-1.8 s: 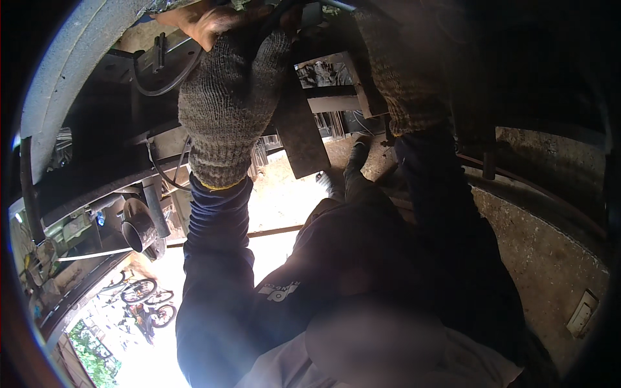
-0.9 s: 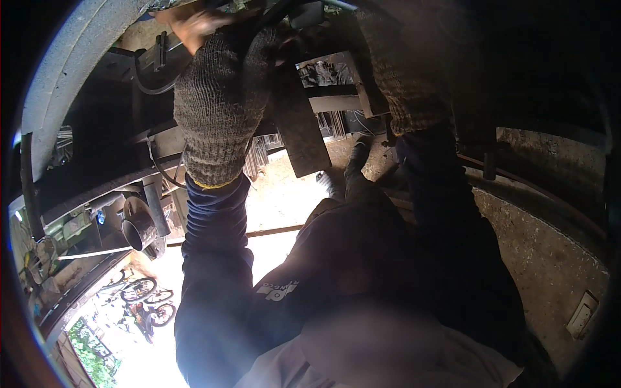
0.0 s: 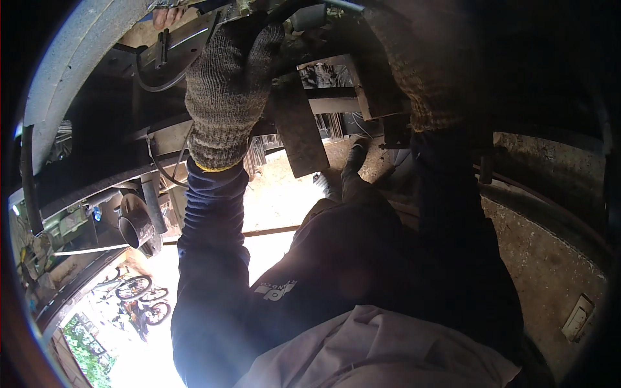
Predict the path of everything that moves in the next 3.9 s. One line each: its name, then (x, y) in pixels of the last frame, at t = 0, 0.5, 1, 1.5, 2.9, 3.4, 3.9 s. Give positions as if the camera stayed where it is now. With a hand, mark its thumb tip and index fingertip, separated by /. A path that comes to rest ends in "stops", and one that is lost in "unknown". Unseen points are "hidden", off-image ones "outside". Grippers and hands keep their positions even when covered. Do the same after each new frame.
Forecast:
left hand: (270, 39)/(266, 18) (270, 39)/(262, 20) (272, 39)/(269, 19) (270, 39)/(261, 21) (268, 40)/(260, 26) (272, 38)/(266, 21) (265, 42)/(258, 30)
right hand: (384, 16)/outside (388, 7)/outside (380, 11)/(386, 2) (378, 8)/outside outside outside (369, 8)/outside

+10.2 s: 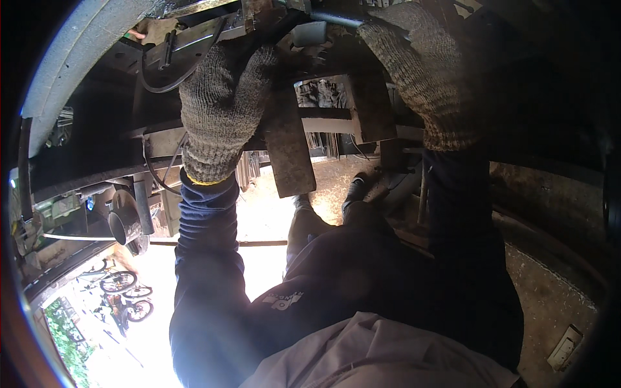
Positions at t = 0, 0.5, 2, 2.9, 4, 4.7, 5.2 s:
left hand: (262, 57)/(259, 42) (262, 57)/(259, 41) (254, 61)/(251, 46) (264, 69)/(253, 45) (269, 56)/(264, 39) (267, 64)/(266, 41) (271, 58)/(266, 40)
right hand: (372, 32)/(379, 15) (372, 32)/(381, 17) (359, 30)/(369, 14) (373, 30)/(378, 16) (373, 39)/(378, 15) (376, 36)/(383, 19) (367, 39)/(382, 17)

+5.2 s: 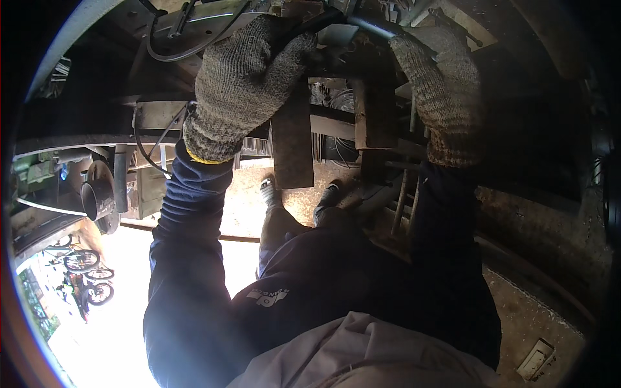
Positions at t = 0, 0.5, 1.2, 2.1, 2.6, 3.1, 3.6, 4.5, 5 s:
left hand: (299, 48)/(298, 29) (300, 45)/(299, 22) (298, 45)/(299, 27) (306, 48)/(298, 26) (306, 47)/(300, 28) (309, 46)/(300, 24) (294, 46)/(297, 26) (292, 46)/(300, 25) (286, 50)/(295, 26)
right hand: (392, 53)/(407, 36) (409, 56)/(411, 49) (402, 42)/(413, 32) (403, 41)/(411, 31) (405, 48)/(411, 35) (402, 39)/(410, 23) (400, 40)/(413, 20) (401, 34)/(411, 13) (393, 34)/(404, 18)

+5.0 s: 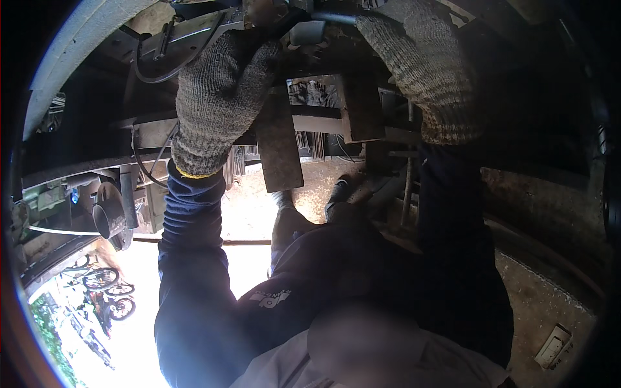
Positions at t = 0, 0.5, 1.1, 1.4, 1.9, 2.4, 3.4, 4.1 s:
bent dark metal tube: (310, 15) (313, 14) (314, 15) (315, 15) (308, 17) (312, 14) (273, 18) (270, 16)
left hand: (259, 57)/(264, 32) (278, 55)/(270, 31) (280, 32)/(284, 12) (297, 30)/(303, 11) (268, 35)/(257, 16) (262, 37)/(254, 11) (252, 43)/(244, 17) (255, 42)/(244, 15)

